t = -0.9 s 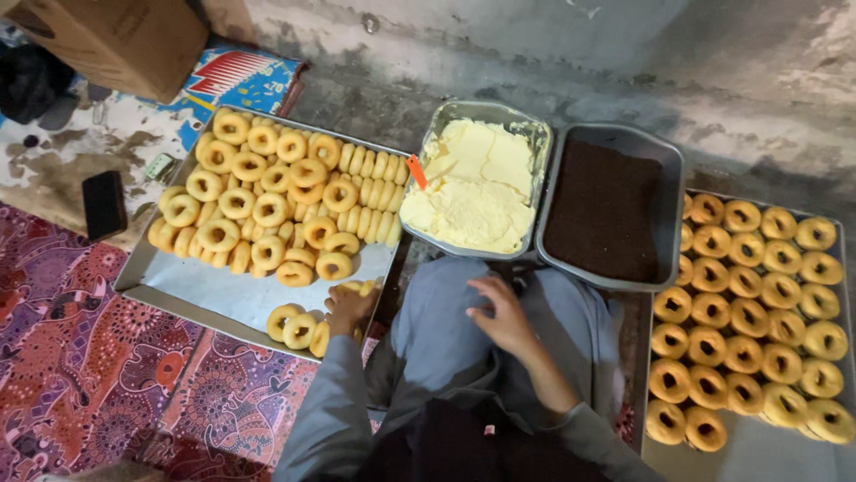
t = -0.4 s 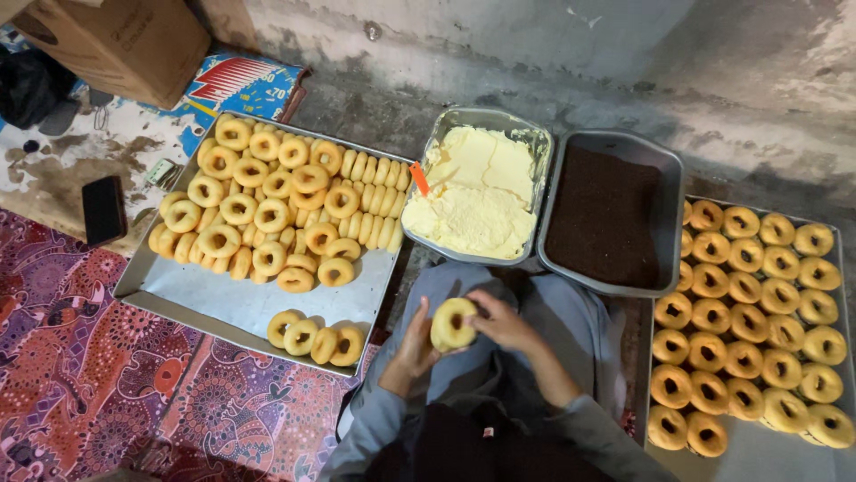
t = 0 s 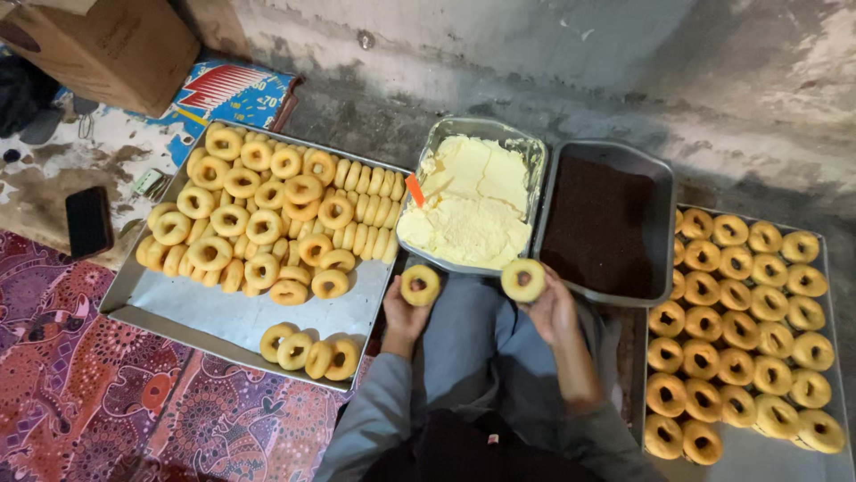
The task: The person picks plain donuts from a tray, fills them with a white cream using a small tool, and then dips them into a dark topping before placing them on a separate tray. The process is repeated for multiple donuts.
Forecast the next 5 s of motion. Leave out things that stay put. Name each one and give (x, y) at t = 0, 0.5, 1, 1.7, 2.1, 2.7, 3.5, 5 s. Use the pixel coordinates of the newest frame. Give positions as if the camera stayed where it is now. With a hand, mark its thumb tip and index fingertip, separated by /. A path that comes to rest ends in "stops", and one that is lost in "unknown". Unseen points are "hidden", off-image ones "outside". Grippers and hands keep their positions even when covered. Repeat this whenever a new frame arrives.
plain ring donut: (523, 280) (440, 230) (441, 232) (427, 255) (460, 251) (621, 271) (724, 371) outside
plain ring donut: (420, 285) (402, 277) (412, 267) (420, 274) (443, 273) (572, 264) (727, 360) outside
metal tray of paired donuts: (740, 348) (740, 348) (740, 348) (740, 348) (740, 348) (740, 348) (740, 348) outside
left hand: (396, 276)/(411, 276) (378, 271)/(396, 261) (395, 267)/(412, 254) (397, 266)/(418, 254) (425, 268)/(442, 257) (567, 259)/(563, 251) (601, 290)/(590, 253) (658, 356)/(673, 356)
right hand: (545, 279)/(534, 265) (436, 249)/(431, 233) (444, 253)/(435, 240) (439, 275)/(431, 263) (469, 272)/(463, 260) (631, 280)/(629, 267) (728, 374)/(729, 369) unknown

